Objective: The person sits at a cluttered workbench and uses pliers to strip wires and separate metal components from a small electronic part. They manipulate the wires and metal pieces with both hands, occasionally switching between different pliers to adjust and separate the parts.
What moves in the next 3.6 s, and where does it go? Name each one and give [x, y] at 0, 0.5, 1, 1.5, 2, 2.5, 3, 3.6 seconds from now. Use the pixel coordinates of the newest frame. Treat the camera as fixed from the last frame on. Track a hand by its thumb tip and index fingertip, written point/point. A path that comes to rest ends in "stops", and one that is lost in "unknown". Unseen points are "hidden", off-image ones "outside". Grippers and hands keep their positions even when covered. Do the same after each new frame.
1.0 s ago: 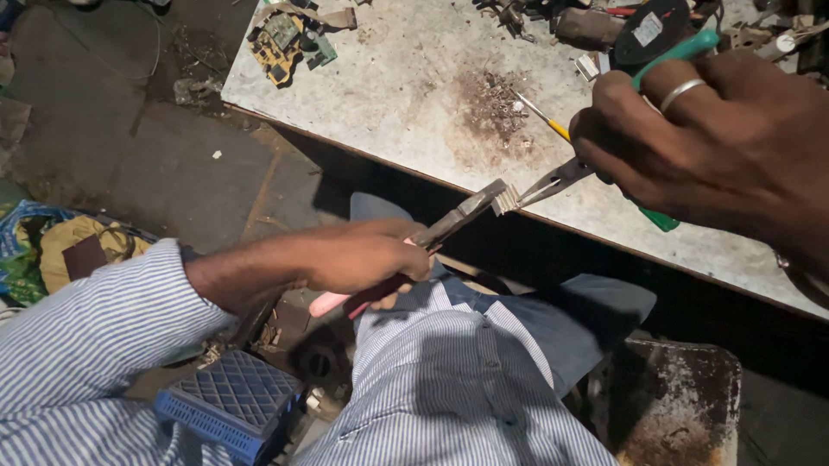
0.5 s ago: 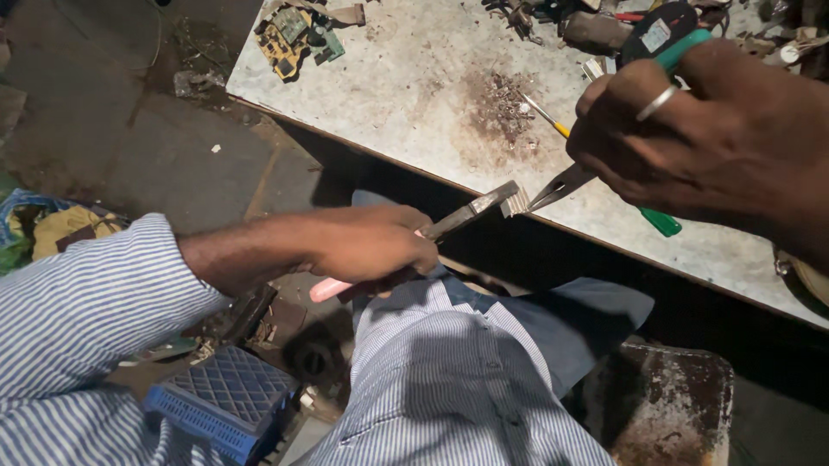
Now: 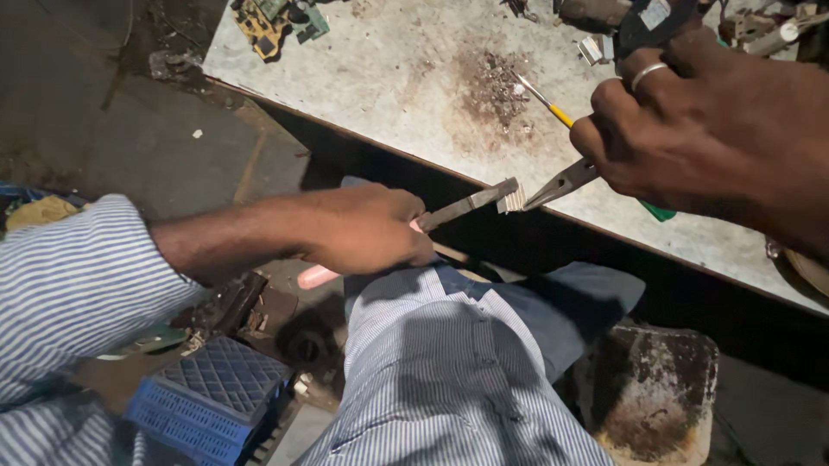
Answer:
red and pink handled pliers: [418, 227] [427, 240] [436, 248] [421, 237] [425, 250] [440, 260] [452, 258] [457, 260]
green handled needle-nose pliers: [592, 167] [587, 216] [573, 246] [547, 253] [566, 196] [565, 233] [542, 254] [533, 262]
small ribbed metal electronic part: [512, 199] [516, 243] [510, 261] [487, 204] [458, 205] [469, 212] [486, 204] [499, 209]
left hand: [424, 258]/[407, 244] [408, 265]/[416, 252] [406, 258]/[426, 239] [418, 261]/[423, 247] [422, 287]/[432, 276] [440, 295]/[444, 284] [460, 278]/[462, 286] [463, 290]/[461, 279]
right hand: [658, 123]/[647, 100] [612, 197]/[596, 180] [582, 264]/[576, 236] [518, 290]/[530, 281] [554, 224]/[543, 201] [554, 246]/[543, 239] [533, 271]/[523, 238] [522, 275]/[511, 268]

